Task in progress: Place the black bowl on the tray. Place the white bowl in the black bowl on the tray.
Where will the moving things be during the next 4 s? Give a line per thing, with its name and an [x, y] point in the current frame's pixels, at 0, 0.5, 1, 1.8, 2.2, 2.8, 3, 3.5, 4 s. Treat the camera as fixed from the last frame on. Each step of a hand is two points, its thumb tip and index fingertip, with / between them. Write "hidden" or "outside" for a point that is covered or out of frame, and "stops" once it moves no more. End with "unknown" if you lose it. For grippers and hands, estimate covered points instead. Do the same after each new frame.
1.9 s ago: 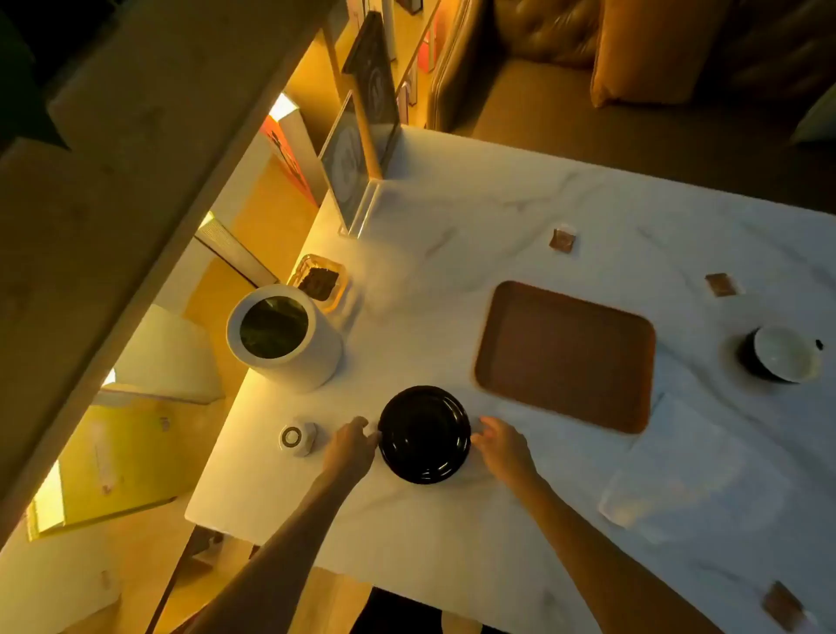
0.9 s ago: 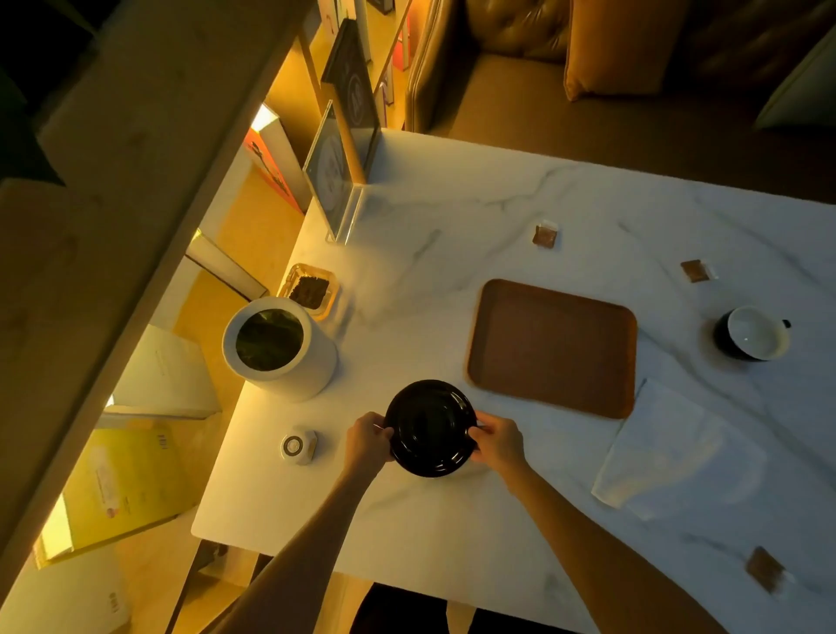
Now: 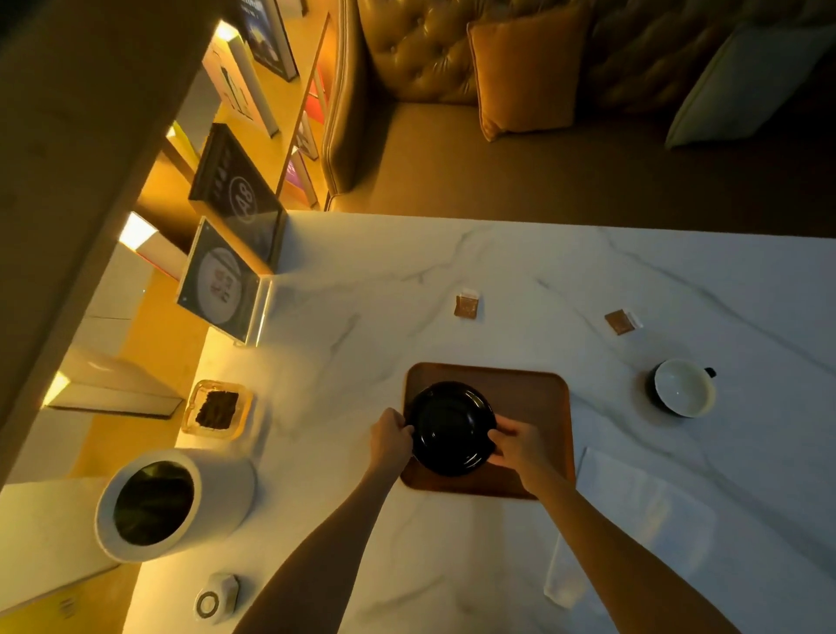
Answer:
left hand: [406, 427]/[405, 425] [408, 425]/[407, 423] [408, 423]/[406, 422] [422, 438]/[422, 439] [517, 471]/[516, 471] [625, 428]/[608, 431] [654, 392]/[637, 399] [662, 376]/[657, 357] [642, 396]/[636, 373]
right hand: [489, 438]/[488, 421] [490, 438]/[490, 422] [492, 430]/[492, 422] [554, 454]/[553, 446] [698, 534]/[692, 527] [762, 485]/[753, 484] [748, 433]/[738, 430] [713, 400]/[703, 389] [699, 411]/[691, 388]

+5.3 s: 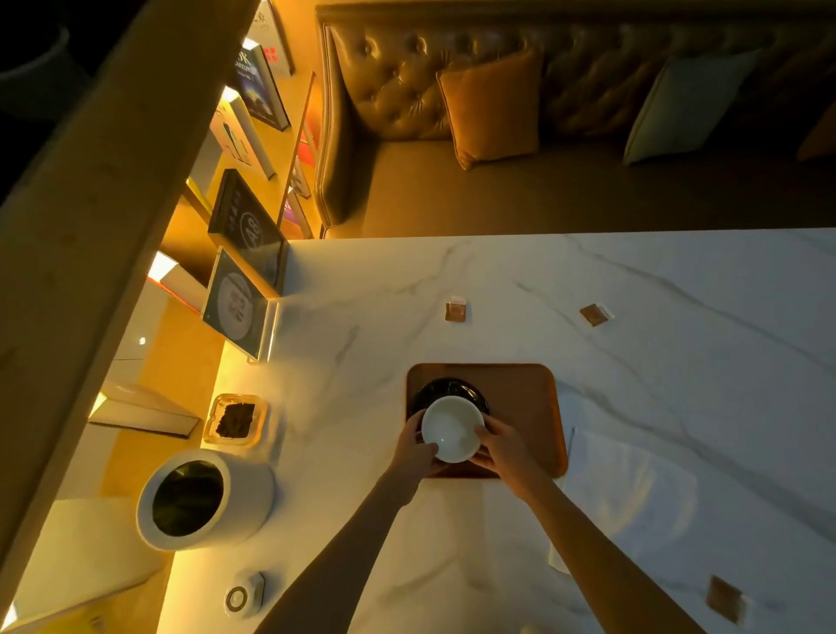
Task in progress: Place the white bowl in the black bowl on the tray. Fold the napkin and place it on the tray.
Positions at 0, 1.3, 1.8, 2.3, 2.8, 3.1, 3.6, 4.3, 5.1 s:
white napkin: [624, 501] [624, 501] [624, 501] [624, 501] [624, 501] [624, 501] [624, 501] [624, 501] [608, 518]
left hand: [442, 452]/[431, 414] [431, 412]/[428, 402] [430, 414]/[426, 403] [431, 413]/[425, 403] [423, 417]/[414, 409] [417, 429]/[417, 422] [465, 486]/[470, 497] [554, 511]/[545, 504] [563, 548]/[555, 543]
right hand: [471, 429]/[469, 416] [474, 410]/[470, 412] [476, 411]/[471, 413] [476, 412]/[472, 414] [489, 410]/[486, 406] [534, 436]/[526, 435] [628, 538]/[621, 526] [698, 481]/[694, 483] [617, 455]/[617, 452]

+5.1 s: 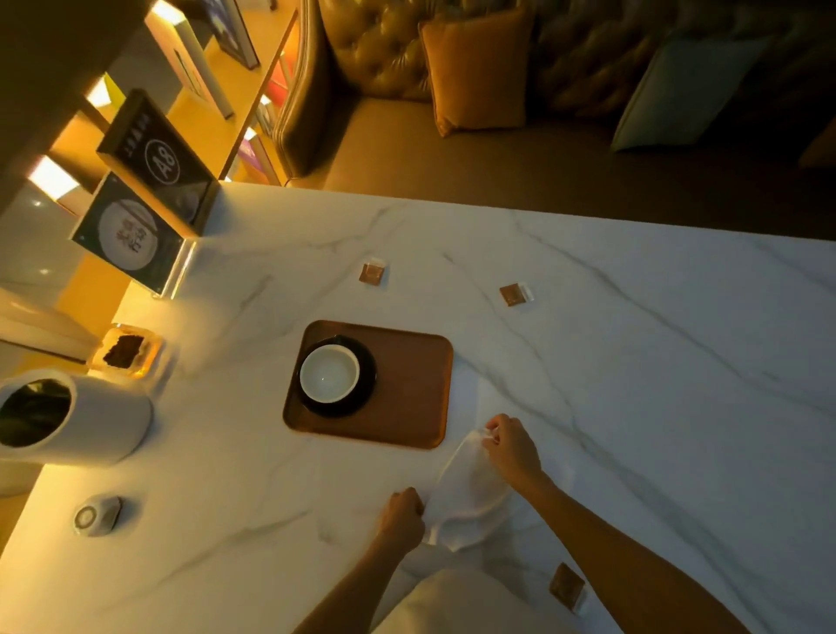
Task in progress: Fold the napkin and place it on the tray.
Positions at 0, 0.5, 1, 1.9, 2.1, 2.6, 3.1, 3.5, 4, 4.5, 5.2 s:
white napkin: [470, 494] [523, 392] outside hidden hidden hidden hidden hidden hidden hidden hidden
left hand: [416, 516]/[413, 511] [442, 370]/[443, 369] unknown
right hand: [488, 433]/[491, 431] [624, 335]/[623, 324] unknown

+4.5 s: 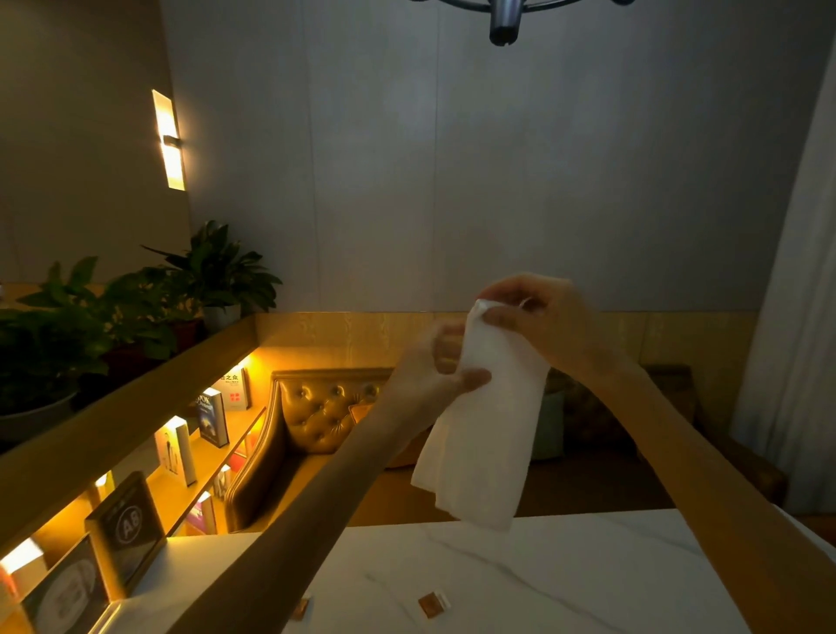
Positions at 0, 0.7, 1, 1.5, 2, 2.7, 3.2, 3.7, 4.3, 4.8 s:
white napkin: [486, 416] [522, 382] [522, 388] [469, 383] [456, 465] [453, 451] [458, 433] [479, 453] [478, 442] [485, 437]
left hand: [492, 365]/[474, 321] [477, 421]/[483, 392] [468, 433]/[472, 405] [368, 364]/[373, 369] [382, 411]/[380, 412] [441, 435]/[458, 440] [426, 438]/[429, 436] [441, 442]/[449, 441] [436, 437]/[441, 412] [414, 416]/[435, 406]
right hand: [485, 307]/[480, 293] [541, 276]/[542, 257] [552, 279]/[553, 265] [563, 315]/[571, 300] [519, 415]/[525, 408] [449, 448]/[459, 414] [491, 417]/[491, 380] [523, 440]/[511, 413] [522, 438]/[514, 405] [535, 416]/[525, 402]

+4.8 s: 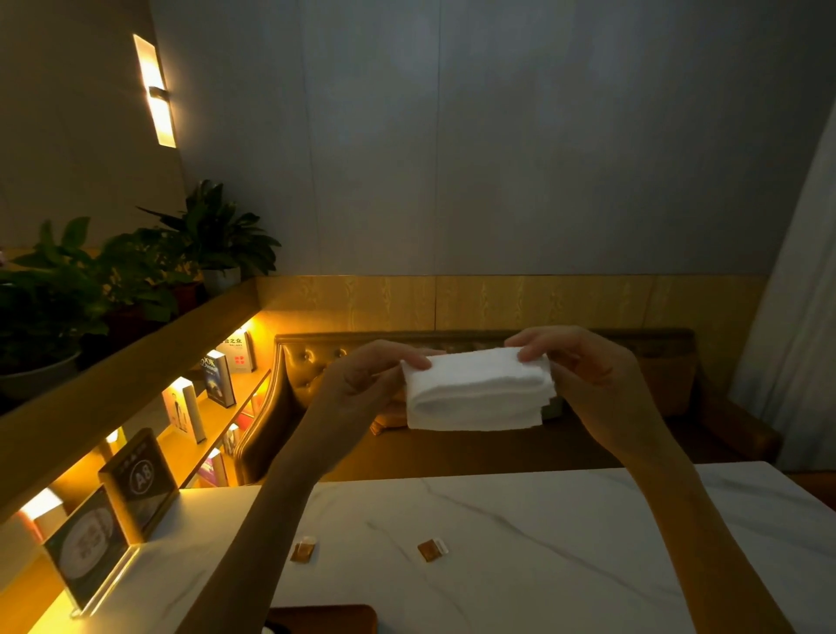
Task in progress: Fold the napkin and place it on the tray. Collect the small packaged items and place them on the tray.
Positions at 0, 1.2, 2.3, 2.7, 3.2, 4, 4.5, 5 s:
white napkin: [477, 388] [450, 419] [319, 611] outside outside stops
left hand: [405, 367]/[426, 356] [415, 416]/[420, 395] [281, 582]/[289, 579] outside outside outside outside outside
right hand: [530, 367]/[519, 352] [488, 425]/[479, 393] [340, 583]/[343, 579] outside outside outside outside outside

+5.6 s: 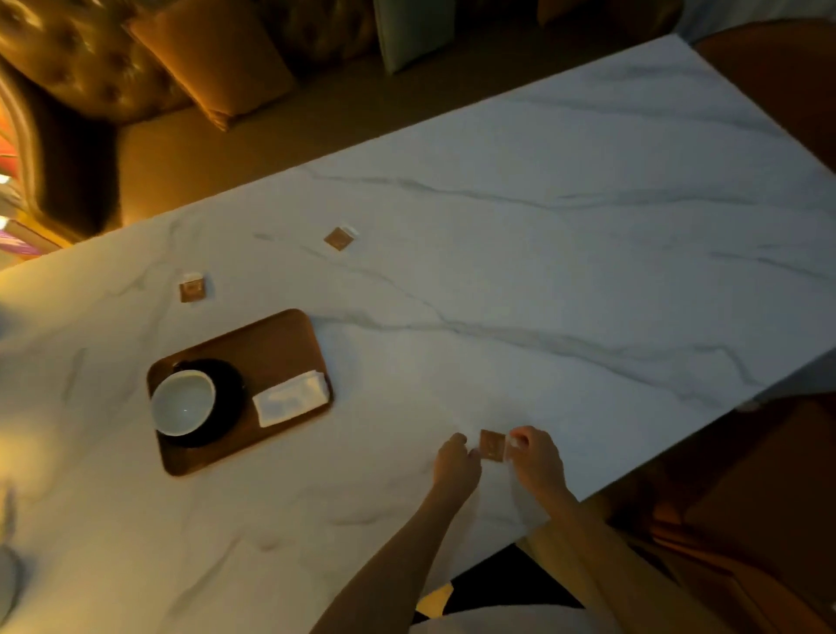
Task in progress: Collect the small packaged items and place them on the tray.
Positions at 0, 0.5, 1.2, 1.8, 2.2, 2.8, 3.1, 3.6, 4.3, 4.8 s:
small brown packet: [494, 446] [485, 440] [290, 324] [281, 292] [283, 290] [271, 294] [225, 292] [156, 322] [107, 345] [1, 315]
small brown packet: [340, 238] [340, 238] [340, 238] [340, 238] [340, 238] [316, 240] [218, 277] [147, 316] [94, 340] outside
small brown packet: [192, 289] [192, 289] [192, 289] [192, 289] [192, 289] [192, 289] [192, 289] [189, 288] [182, 300] [66, 295]
left hand: [471, 452]/[466, 446] [490, 441]/[480, 446] [301, 312]/[322, 315] [284, 277]/[293, 276] [281, 273]/[286, 272] [264, 270]/[271, 275] [194, 261]/[231, 267] [141, 308]/[156, 305] [94, 330]/[102, 327] outside/[28, 284]
right hand: [513, 444]/[511, 438] [495, 447]/[499, 438] [289, 305]/[263, 298] [319, 238]/[314, 238] [348, 224]/[355, 228] [315, 232]/[326, 231] [208, 271]/[213, 268] [160, 283]/[172, 282] [148, 295]/[168, 286] [11, 304]/[34, 287]

